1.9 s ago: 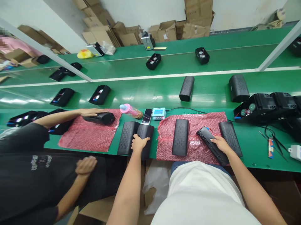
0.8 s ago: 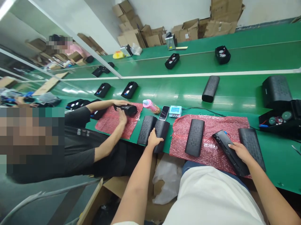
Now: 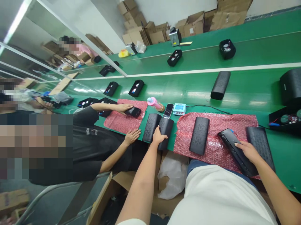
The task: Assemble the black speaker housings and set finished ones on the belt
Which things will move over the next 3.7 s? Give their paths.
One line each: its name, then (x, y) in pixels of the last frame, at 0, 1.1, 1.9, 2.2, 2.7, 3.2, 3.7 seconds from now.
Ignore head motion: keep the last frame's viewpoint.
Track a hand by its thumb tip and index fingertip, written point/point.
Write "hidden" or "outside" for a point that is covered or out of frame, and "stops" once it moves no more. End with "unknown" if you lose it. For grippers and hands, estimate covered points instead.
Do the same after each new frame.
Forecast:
left hand: (167, 137)/(158, 126) (167, 136)/(158, 126) (167, 135)/(158, 125) (167, 136)/(158, 125) (168, 134)/(158, 125) (168, 132)/(159, 126) (169, 131)/(159, 126)

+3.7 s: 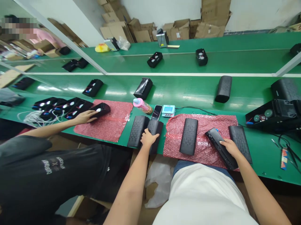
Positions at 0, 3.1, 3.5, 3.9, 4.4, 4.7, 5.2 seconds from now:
black patterned speaker housing: (154, 134) (210, 75) stops
black patterned speaker housing: (138, 131) (173, 135) (201, 153) (200, 154) stops
open black speaker housing with drivers: (222, 149) (222, 135) stops
left hand: (159, 135)/(147, 130) (168, 138)/(167, 126) (204, 162)/(192, 134) (205, 162)/(191, 135) (202, 162)/(191, 136) stops
right hand: (220, 142)/(219, 144) (205, 137)/(208, 122) (209, 147)/(218, 131) (207, 147)/(216, 131) (202, 158)/(214, 132) (202, 154)/(214, 133) (205, 148)/(216, 132)

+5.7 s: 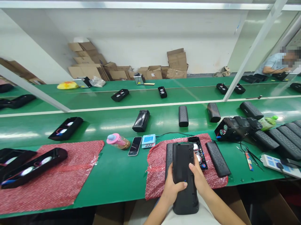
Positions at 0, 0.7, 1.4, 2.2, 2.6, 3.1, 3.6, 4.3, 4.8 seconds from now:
black patterned speaker housing: (184, 178) (184, 178) (185, 177) (185, 176) (184, 176) (184, 173) (177, 129) (178, 110) (181, 114)
black patterned speaker cover: (218, 158) (218, 158) (218, 158) (218, 158) (218, 158) (218, 158) (218, 158) (214, 155) (207, 153)
black speaker housing with glossy film: (141, 121) (141, 121) (141, 121) (141, 121) (141, 121) (141, 121) (141, 121) (141, 121) (173, 97)
left hand: (186, 183)/(177, 162) (186, 183)/(178, 162) (186, 182)/(178, 162) (186, 182)/(177, 162) (187, 182)/(178, 162) (186, 182)/(175, 160) (172, 143)/(163, 132) (180, 116)/(172, 111) (166, 111)/(162, 110)
right hand: (190, 162)/(191, 149) (189, 164)/(191, 149) (187, 176)/(192, 151) (186, 178)/(193, 151) (186, 178)/(193, 151) (185, 171)/(194, 150) (202, 139)/(201, 136) (212, 159)/(219, 151) unknown

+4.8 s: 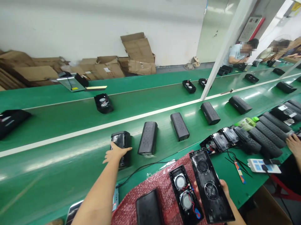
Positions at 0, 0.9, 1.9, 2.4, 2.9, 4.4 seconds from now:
black patterned speaker cover: (200, 185) (185, 196) (187, 199) outside stops
black speaker housing with glossy film: (121, 149) (125, 224) outside outside outside outside
left hand: (128, 141)/(122, 140) outside/(100, 224) outside unknown

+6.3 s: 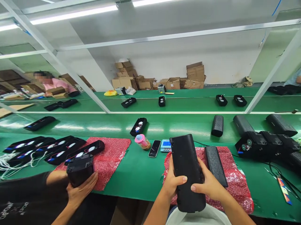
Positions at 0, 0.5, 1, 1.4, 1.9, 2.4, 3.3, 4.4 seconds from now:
black speaker housing with glossy film: (187, 173) (190, 174) (195, 175) (196, 177) (195, 178) stops
left hand: (188, 176)/(179, 150) (191, 179)/(181, 151) (199, 185)/(180, 152) (201, 183)/(184, 152) (197, 179)/(186, 156) (195, 177)/(184, 156) (193, 178)/(184, 158) (194, 178)/(184, 159)
right hand: (191, 188)/(192, 158) (195, 188)/(196, 159) (202, 194)/(197, 162) (203, 190)/(197, 164) (200, 186)/(196, 167) stops

